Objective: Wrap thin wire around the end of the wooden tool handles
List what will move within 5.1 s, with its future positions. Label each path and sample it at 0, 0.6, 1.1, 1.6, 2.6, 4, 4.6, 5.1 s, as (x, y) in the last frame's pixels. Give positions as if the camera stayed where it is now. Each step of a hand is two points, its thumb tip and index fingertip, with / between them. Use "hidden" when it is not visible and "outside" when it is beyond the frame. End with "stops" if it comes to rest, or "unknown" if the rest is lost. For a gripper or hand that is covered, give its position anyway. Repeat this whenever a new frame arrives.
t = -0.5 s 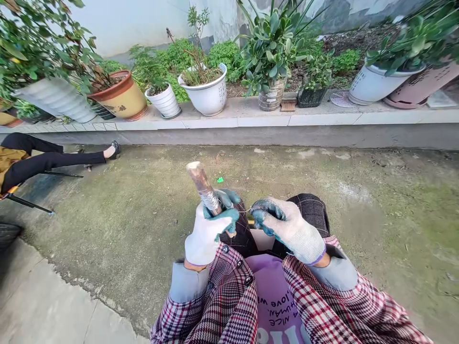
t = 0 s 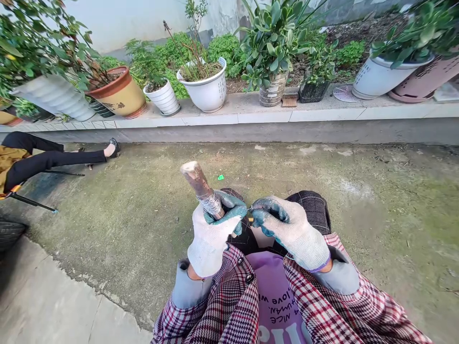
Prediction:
wooden tool handle with wire coil: (209, 201) (203, 201) (203, 193) (211, 191) (230, 206) (253, 210) (254, 213) (271, 228)
thin metal wire: (248, 210) (247, 210) (245, 208) (243, 213) (251, 196) hidden hidden hidden
left hand: (245, 209)/(234, 208) (238, 205)/(224, 205) (237, 202)/(223, 198) (236, 200)/(224, 193) (241, 207)/(240, 200) (248, 222)/(248, 205) (250, 225)/(251, 208) (259, 234)/(264, 219)
right hand: (256, 215)/(253, 217) (257, 214)/(257, 219) (254, 214)/(249, 213) (257, 224)/(253, 226) (267, 206)/(267, 210) (267, 193)/(269, 198) (265, 199)/(267, 203) (274, 193)/(276, 196)

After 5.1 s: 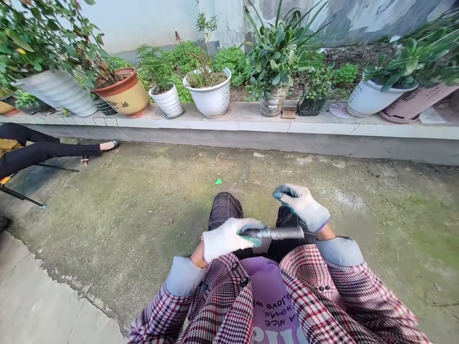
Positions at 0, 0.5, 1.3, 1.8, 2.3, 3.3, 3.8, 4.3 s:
wooden tool handle with wire coil: (267, 233) (225, 194) (178, 191) (172, 196) (170, 196) (170, 196) (170, 200) (179, 204)
thin metal wire: hidden (243, 195) (225, 211) (224, 216) (223, 215) (223, 213) (224, 211) (224, 206)
left hand: (255, 238)/(261, 223) (226, 191)/(229, 187) (176, 201)/(185, 185) (168, 207)/(178, 190) (167, 209)/(177, 191) (166, 210)/(177, 191) (170, 217)/(182, 199) (181, 216)/(187, 202)
right hand: (272, 198)/(273, 202) (258, 212)/(254, 213) (256, 228)/(250, 224) (253, 233)/(246, 224) (251, 232)/(247, 226) (254, 230)/(250, 226) (262, 223)/(256, 221) (262, 212)/(256, 214)

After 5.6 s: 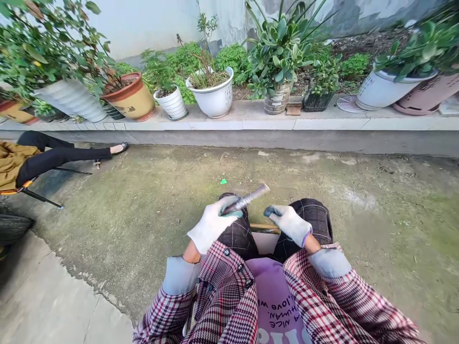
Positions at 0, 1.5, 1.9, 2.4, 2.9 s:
wooden tool handle with wire coil: (239, 204) (210, 193) (202, 187) (205, 193) (241, 210)
thin metal wire: (255, 204) (239, 196) (235, 204) (240, 222) (263, 225)
left hand: (237, 214)/(237, 199) (213, 197)/(218, 186) (208, 193)/(210, 185) (227, 199)/(221, 199) (257, 232)/(254, 226)
right hand: (266, 212)/(267, 218) (262, 218)/(260, 219) (262, 225)/(255, 224) (264, 228)/(258, 228) (273, 226)/(267, 228)

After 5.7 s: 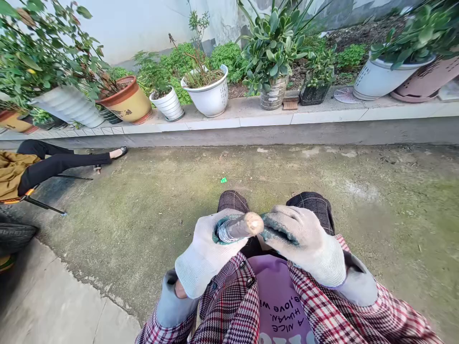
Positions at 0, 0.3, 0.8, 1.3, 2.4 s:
wooden tool handle with wire coil: (230, 217) (231, 210) (204, 208) (191, 210) (209, 208)
thin metal wire: (257, 222) (257, 221) (252, 198) (250, 190) hidden
right hand: (262, 231)/(261, 229) (266, 219)/(262, 220) (281, 194)/(279, 195) (287, 174)/(289, 175) (263, 186)/(257, 177)

